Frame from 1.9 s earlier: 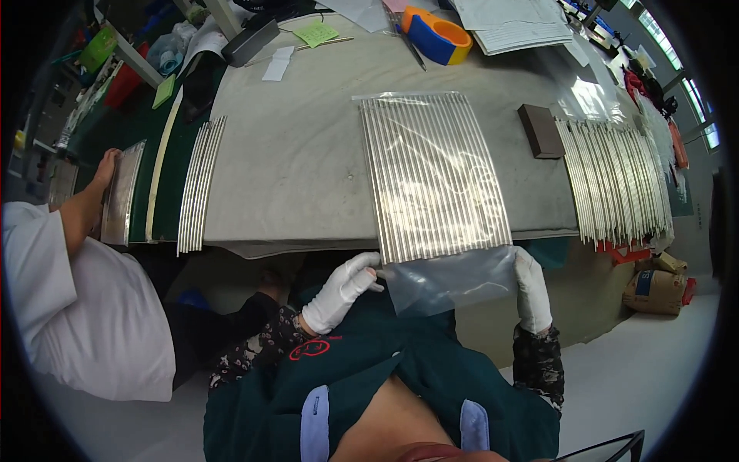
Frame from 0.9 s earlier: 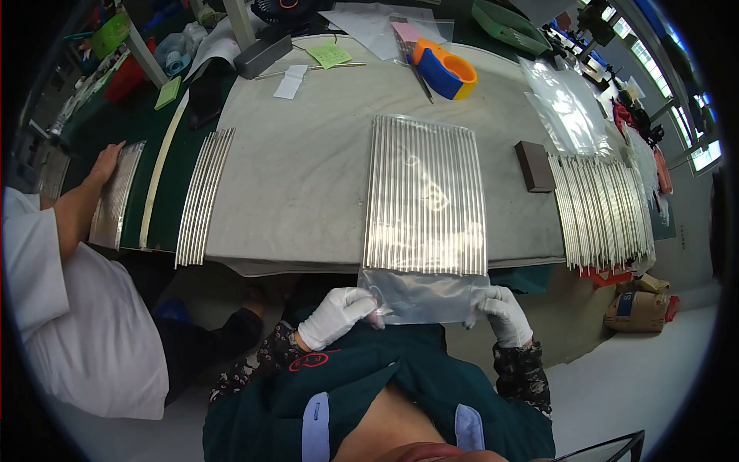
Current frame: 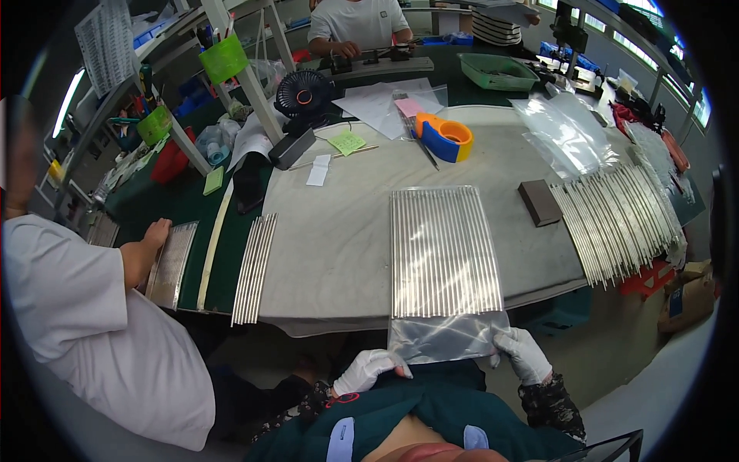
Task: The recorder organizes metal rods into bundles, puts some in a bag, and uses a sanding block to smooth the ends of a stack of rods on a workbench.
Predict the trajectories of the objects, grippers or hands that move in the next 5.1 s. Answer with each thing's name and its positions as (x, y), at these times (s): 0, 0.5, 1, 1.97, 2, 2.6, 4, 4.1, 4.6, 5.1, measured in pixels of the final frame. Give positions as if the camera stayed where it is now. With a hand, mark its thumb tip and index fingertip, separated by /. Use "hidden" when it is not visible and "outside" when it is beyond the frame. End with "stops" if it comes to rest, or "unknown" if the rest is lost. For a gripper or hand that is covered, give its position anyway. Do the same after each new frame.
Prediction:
orange and blue tape dispenser: (445, 137) (445, 137) (445, 137) (445, 137) (445, 137) (445, 137) (492, 211) (488, 235) (466, 272) (457, 266)
left hand: (391, 364)/(401, 376) (390, 334)/(415, 343) (410, 329)/(419, 345) (404, 338)/(409, 357) (402, 342)/(407, 361) (372, 333)/(368, 327) (428, 327)/(430, 274) (428, 306)/(425, 259) (432, 235)/(433, 249) (417, 227)/(416, 238)
right hand: (495, 337)/(492, 353) (503, 321)/(484, 329) (484, 320)/(480, 337) (480, 319)/(483, 341) (481, 321)/(484, 342) (532, 297)/(530, 313) (516, 232)/(513, 233) (514, 256)/(509, 254) (499, 282)/(489, 276) (466, 297)/(492, 208)

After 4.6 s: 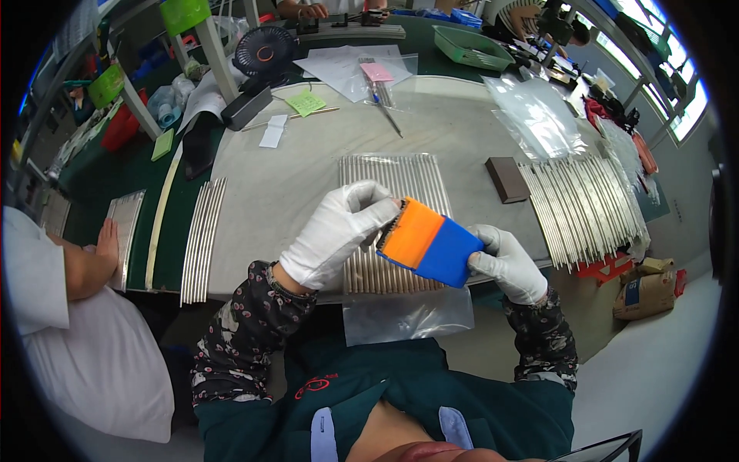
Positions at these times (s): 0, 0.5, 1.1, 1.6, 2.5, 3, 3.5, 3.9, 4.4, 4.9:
orange and blue tape dispenser: (428, 243) (423, 235) (448, 235) (483, 233) (434, 95) (468, 148) stops
strip of clear tape: hidden hidden (307, 192) (239, 187) (353, 143) (350, 131) (351, 238) (356, 282) (423, 338) (412, 346)
left hand: (396, 201)/(395, 216) (378, 192)/(376, 203) (270, 145)/(269, 157) (207, 153)/(208, 163) (295, 146)/(278, 143) (333, 159)/(333, 118) (317, 186)/(277, 119) (239, 211)/(197, 146) (307, 347)/(339, 338) (303, 354)/(326, 345)
right hand: (466, 255)/(453, 248) (429, 269)/(462, 177) (468, 273)/(455, 220) (500, 266)/(487, 224) (434, 113)/(439, 95) (409, 126)/(410, 94) (398, 223)/(317, 326) (453, 334)/(426, 348) (510, 326)/(510, 324) (488, 330)/(494, 330)

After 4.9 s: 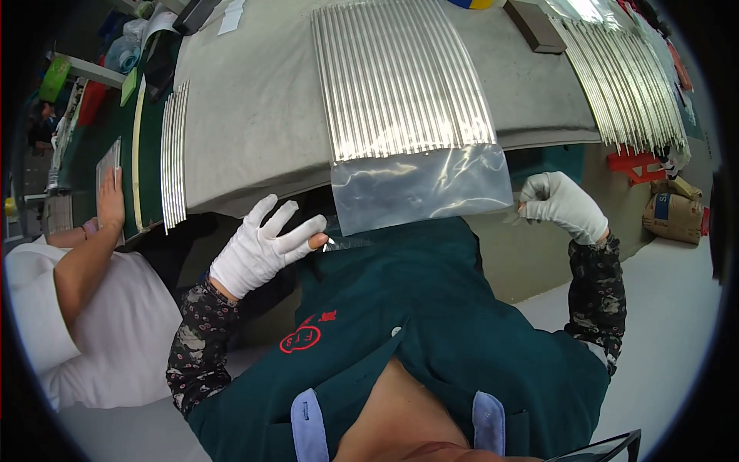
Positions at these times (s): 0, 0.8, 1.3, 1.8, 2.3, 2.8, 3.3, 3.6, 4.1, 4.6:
clear plastic bag of metal rods: (400, 83) (400, 83) (400, 83) (400, 83) (390, 79) (391, 81) (390, 77) (392, 79) (392, 79) (392, 97)
strip of clear tape: (421, 229) (412, 225) (414, 224) (389, 228) (380, 227) (377, 223) (405, 217) (398, 217) (401, 218) (398, 237)
left hand: (298, 250)/(319, 235) (288, 247)/(309, 235) (288, 245)/(309, 234) (285, 246)/(307, 236) (290, 260)/(288, 230) (305, 289)/(270, 219) (363, 271)/(378, 191) (343, 216)/(338, 222) (327, 222)/(328, 224) (319, 239)/(318, 238)
right hand: (517, 212)/(524, 213) (522, 199)/(528, 206) (528, 213)/(561, 168) (483, 187)/(484, 177) (483, 194)/(485, 179) (483, 194)/(487, 180) (485, 187)/(484, 176) (483, 190)/(481, 179) (482, 192)/(478, 180) (478, 218)/(479, 210)

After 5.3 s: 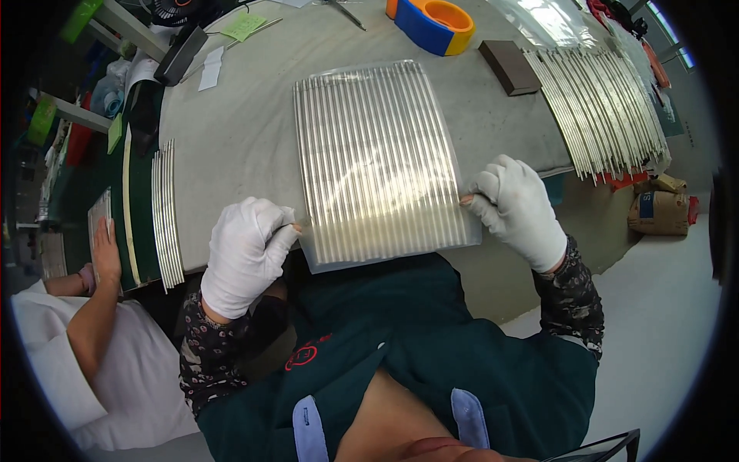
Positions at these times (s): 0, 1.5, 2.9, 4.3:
clear plastic bag of metal rods: (380, 162) (383, 163) (388, 185) (391, 177)
strip of clear tape: (383, 216) (394, 213) (396, 243) (410, 244)
left hand: (292, 230)/(285, 228) (265, 298)/(243, 303) (357, 277)/(356, 257) (371, 259)/(386, 241)
right hand: (462, 204)/(482, 198) (493, 264)/(474, 276) (441, 256)/(436, 240) (464, 235)/(439, 216)

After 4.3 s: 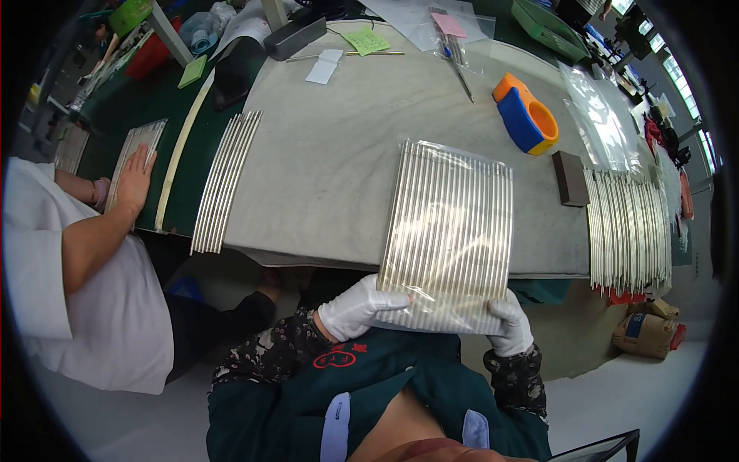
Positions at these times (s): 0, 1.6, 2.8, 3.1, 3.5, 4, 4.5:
clear plastic bag of metal rods: (448, 233) (442, 233) (450, 248) (403, 224) (264, 170) (192, 153) (130, 179)
left hand: (410, 297)/(421, 286) (395, 292)/(412, 275) (413, 294)/(431, 290) (352, 285)/(385, 254) (210, 234)/(236, 204) (147, 198)/(162, 180) (130, 288)/(130, 278)
right hand: (492, 302)/(470, 279) (477, 289)/(460, 262) (491, 294)/(478, 260) (459, 268)/(438, 233) (303, 176)/(288, 165) (199, 137)/(198, 140) (149, 163)/(151, 164)

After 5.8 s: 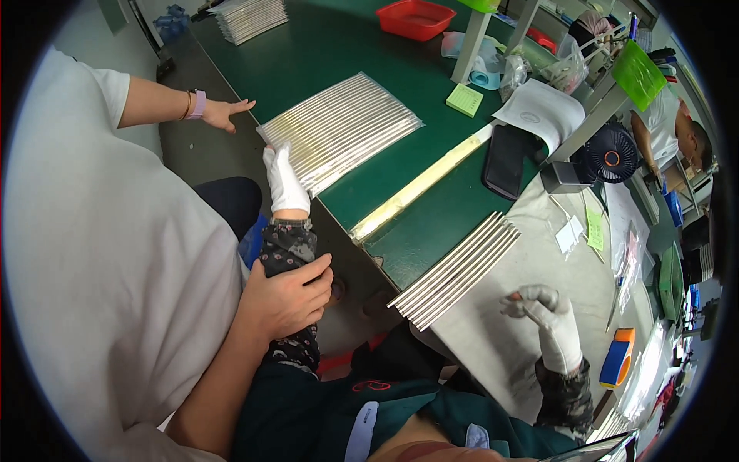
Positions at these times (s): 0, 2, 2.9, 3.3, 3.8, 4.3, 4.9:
clear plastic bag of metal rods: (341, 129) (357, 133) stops
left hand: (291, 143)/(286, 137) (293, 225)/(263, 188) (507, 340)/(529, 321) (503, 346)/(521, 326) (504, 343)/(518, 325) (506, 345)/(522, 324) (496, 345)/(518, 326)

